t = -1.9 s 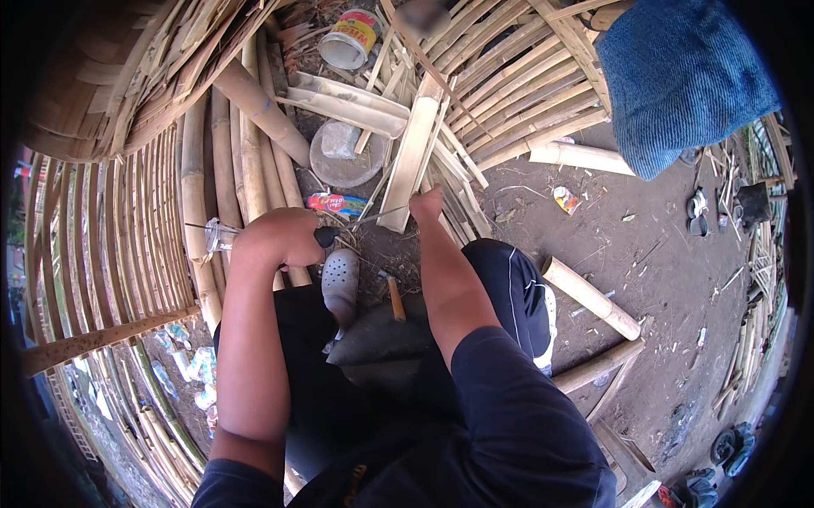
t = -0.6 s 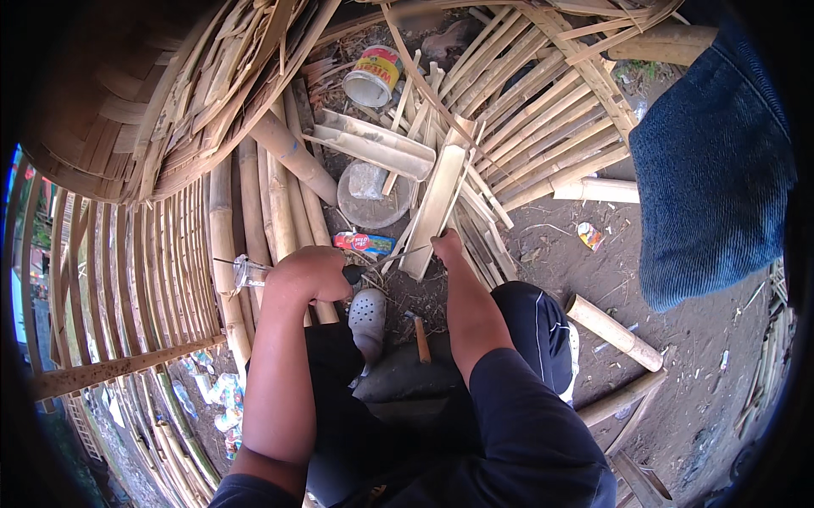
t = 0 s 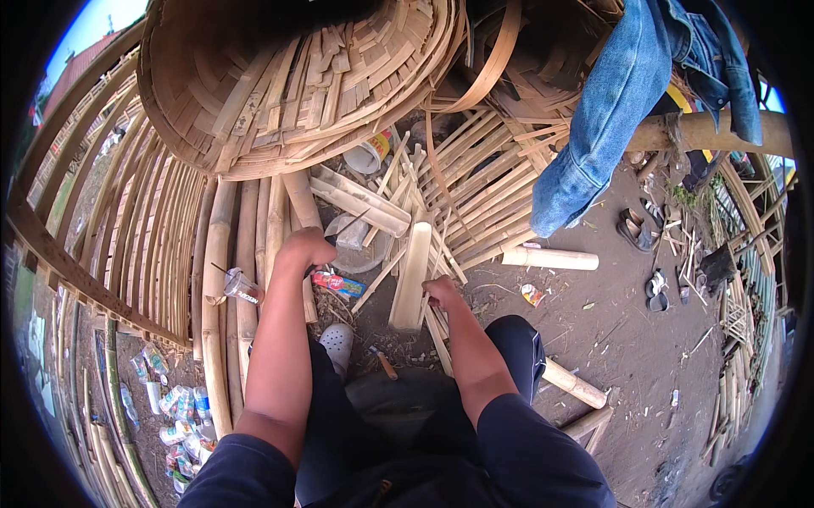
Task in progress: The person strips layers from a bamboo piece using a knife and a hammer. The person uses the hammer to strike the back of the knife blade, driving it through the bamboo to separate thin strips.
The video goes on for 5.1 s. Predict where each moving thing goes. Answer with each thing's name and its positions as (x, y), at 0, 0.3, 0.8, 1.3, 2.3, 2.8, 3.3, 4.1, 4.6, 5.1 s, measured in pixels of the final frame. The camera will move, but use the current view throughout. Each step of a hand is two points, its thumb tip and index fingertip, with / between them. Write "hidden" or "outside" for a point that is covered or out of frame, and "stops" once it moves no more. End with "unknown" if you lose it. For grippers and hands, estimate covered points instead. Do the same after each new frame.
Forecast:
long knife with black handle: (341, 230) (373, 220) (386, 224) (364, 243) (334, 261) (317, 268) (329, 266) (383, 251) (353, 251) (365, 253)
wide split bamboo piece: (412, 276) (441, 285) (472, 310) (457, 297) (412, 305) (395, 311) (414, 311) (446, 310) (450, 287) (502, 303)
thin bamboo strip: (426, 282) (459, 279) (485, 283) (460, 272) (511, 244) (504, 329) (501, 252) hidden hidden hidden
left hand: (324, 257)/(321, 261) (368, 252)/(361, 258) (422, 247)/(407, 249) (403, 253)/(403, 248) (369, 275)/(370, 268) (351, 281)/(353, 274) (367, 278)/(370, 271) (417, 282)/(409, 275) (391, 258)/(388, 257) (395, 276)/(392, 269)
right hand: (425, 285)/(429, 290) (455, 286)/(452, 287) (498, 314)/(497, 314) (480, 300)/(475, 302) (510, 257)/(510, 265) (505, 320)/(512, 320) (498, 247)/(504, 248) (459, 316)/(466, 321) (490, 312)/(495, 312) (499, 295)/(499, 295)

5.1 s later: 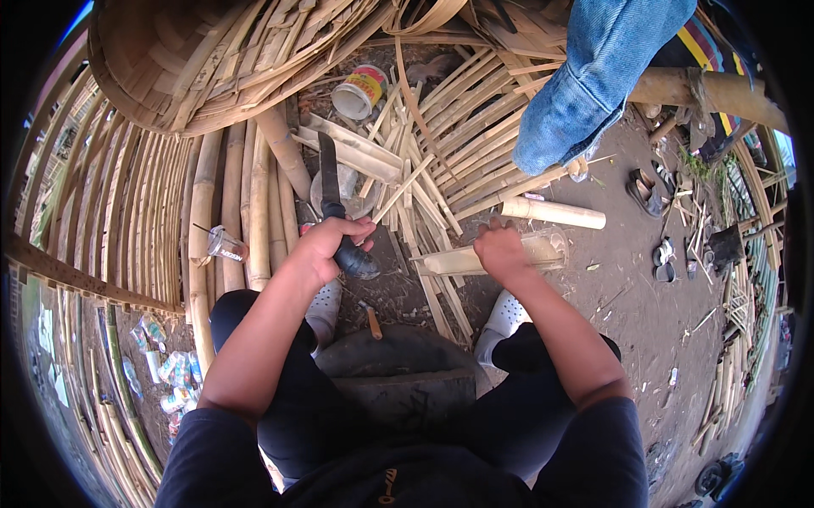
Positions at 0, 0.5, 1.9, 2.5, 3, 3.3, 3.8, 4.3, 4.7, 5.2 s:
long knife with black handle: (332, 203) (415, 224) (279, 205) (285, 201) (279, 205) (303, 208) (372, 192) (353, 189) (337, 195) (379, 223)
wide split bamboo piece: (490, 257) (465, 265) (418, 235) (402, 234) (390, 243) (368, 235) (404, 244) (398, 234) (389, 226) (386, 215)
left hand: (365, 227)/(363, 219) (426, 265)/(413, 261) (313, 195)/(312, 204) (324, 200)/(321, 202) (321, 211)/(318, 211) (344, 227)/(337, 224) (387, 235)/(380, 236) (377, 227)/(371, 222) (362, 225)/(356, 220) (395, 255)/(384, 265)
right hand: (486, 248)/(486, 248) (431, 270)/(431, 265) (474, 248)/(474, 242) (470, 261)/(470, 254) (464, 275)/(463, 266) (453, 271)/(455, 257) (415, 235)/(430, 230) (419, 212)/(428, 214) (411, 218)/(417, 219) (400, 211)/(409, 217)

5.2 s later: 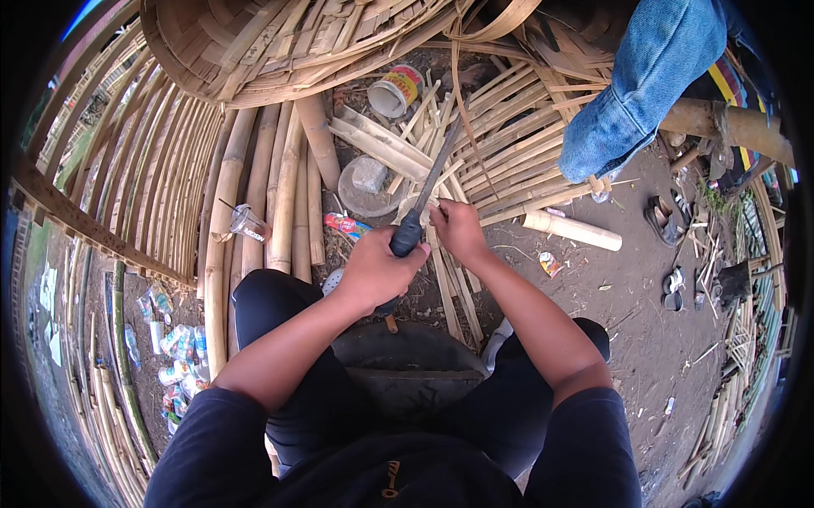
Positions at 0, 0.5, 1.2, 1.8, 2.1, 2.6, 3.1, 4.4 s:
long knife with black handle: (415, 216) (412, 225) (411, 226) (403, 215) (398, 206) (412, 205) (410, 204) (390, 184)
hammer with wooden handle: (390, 323) (390, 323) (390, 323) (390, 323) (390, 323) (388, 321) (395, 320) (486, 246)
wide split bamboo piece: (417, 211) (414, 213) (409, 214) (406, 205) (396, 197) (401, 197) (400, 196) (382, 187)
left hand: (427, 249)/(415, 257) (424, 255)/(411, 267) (426, 264)/(421, 261) (409, 253)/(404, 254) (404, 246)/(400, 250) (416, 246)/(409, 250) (412, 244)/(408, 247) (405, 229)/(396, 231)
right hand: (431, 209)/(439, 216) (433, 206)/(438, 213) (429, 206)/(435, 212) (409, 273)/(424, 277) (384, 314)/(404, 323) (384, 324)/(395, 328) (389, 321)/(399, 322) (510, 263)/(525, 281)

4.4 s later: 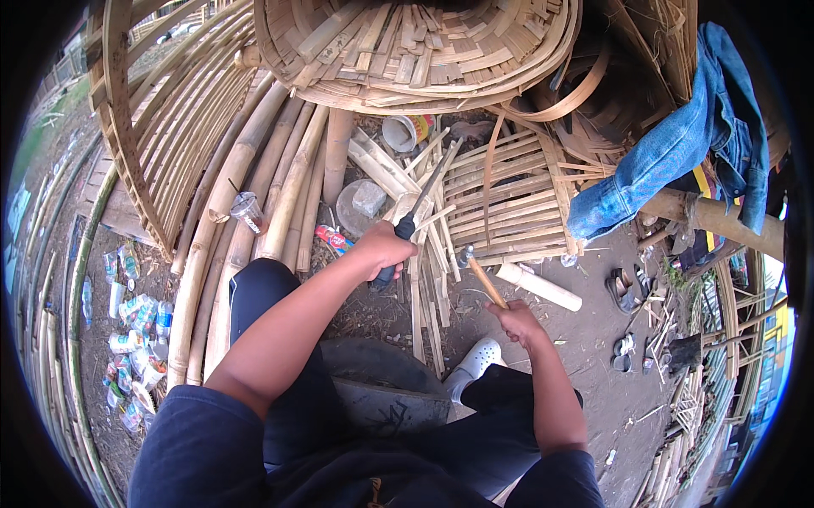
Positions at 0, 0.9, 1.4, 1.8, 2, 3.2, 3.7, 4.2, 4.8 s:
long knife with black handle: (413, 211) (425, 226) (426, 250) (434, 261) (417, 232) (405, 223) (404, 226) (410, 228) (404, 227)
hammer with wooden handle: (485, 281) (491, 212) (479, 235) (508, 203) (488, 216) (479, 219) (479, 211) stops
wide split bamboo piece: (406, 212) (425, 228) (437, 246) (440, 258) (420, 234) (408, 231) (406, 230) (410, 232) (402, 230)
left hand: (417, 253)/(408, 253) (402, 262)/(395, 266) (407, 281)/(400, 280) (402, 290)/(392, 294) (394, 271)/(384, 278) (384, 269)/(377, 273) (388, 268)/(381, 270) (385, 273)/(377, 272) (384, 276)/(376, 279)
right hand: (492, 303)/(502, 320) (497, 237)/(504, 265) (483, 254)/(486, 274) (499, 238)/(502, 267) (483, 246)/(491, 272) (481, 247)/(486, 267) (478, 239)/(485, 256) (464, 239)/(473, 259) (474, 239)/(484, 263)

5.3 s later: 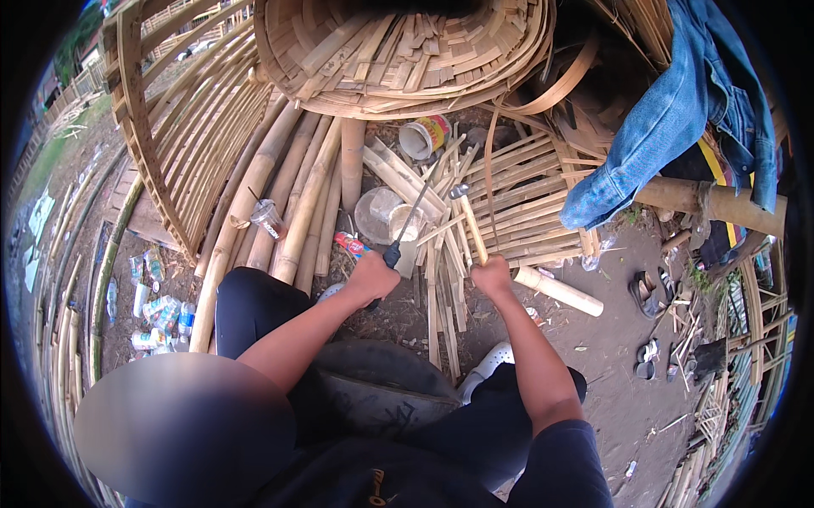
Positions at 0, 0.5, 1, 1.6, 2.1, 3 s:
long knife with black handle: (403, 230) (398, 226) (395, 231) (389, 222) (410, 236) (412, 225)
hammer with wooden handle: (473, 229) (463, 233) (479, 211) (487, 236) (490, 231) (522, 225)
left hand: (386, 274)/(380, 281) (380, 271)/(376, 275) (373, 273)/(367, 271) (365, 259)/(360, 251) (377, 254)/(370, 247) (374, 251)/(365, 248)
right hand: (479, 263)/(485, 265) (471, 260)/(476, 264) (465, 248)/(472, 247) (493, 271)/(511, 286) (498, 263)/(511, 289) (501, 257)/(503, 269)

